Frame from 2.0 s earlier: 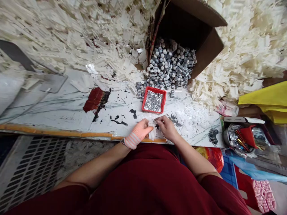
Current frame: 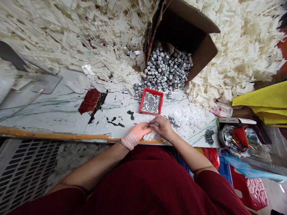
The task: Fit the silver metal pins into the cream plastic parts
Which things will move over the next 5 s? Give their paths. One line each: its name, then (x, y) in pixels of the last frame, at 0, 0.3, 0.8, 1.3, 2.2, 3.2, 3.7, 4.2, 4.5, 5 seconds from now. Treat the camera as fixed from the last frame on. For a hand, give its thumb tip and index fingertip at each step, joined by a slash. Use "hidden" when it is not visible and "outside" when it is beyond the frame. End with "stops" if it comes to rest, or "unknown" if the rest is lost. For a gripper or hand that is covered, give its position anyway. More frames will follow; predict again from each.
small grey cylindrical part: hidden hidden hidden hidden (170, 95) (154, 125) stops
cream plastic cover piece: hidden hidden hidden hidden hidden hidden hidden (194, 99) (195, 98) (153, 123)
right hand: (150, 124)/(149, 123) (154, 122)/(152, 123) (156, 123)/(155, 124) (150, 126)/(149, 127) (170, 94)/(170, 92) (195, 101)/(195, 100) (196, 99)/(196, 98) (194, 98)/(195, 97) (195, 96)/(194, 96) (154, 135)/(153, 133)

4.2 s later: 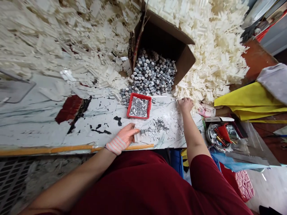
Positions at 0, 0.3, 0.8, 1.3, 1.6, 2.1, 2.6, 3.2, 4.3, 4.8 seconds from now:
cream plastic housing: (137, 136) (137, 136) (136, 134) (135, 134) (135, 127) (138, 129) (133, 128) (133, 135) (125, 133) (126, 135)
cream plastic cover piece: (180, 102) (181, 100) (140, 127) (138, 127) (136, 124) (139, 126) (134, 125) (134, 132) (126, 130) (127, 133)
right hand: (180, 100)/(181, 100) (180, 99)/(180, 99) (142, 140)/(141, 138) (139, 140)/(137, 138) (142, 129)/(145, 127) (138, 130)/(144, 130) (134, 138)/(142, 133) (135, 136)/(139, 137) (128, 137)/(128, 130) (129, 139)/(132, 138)

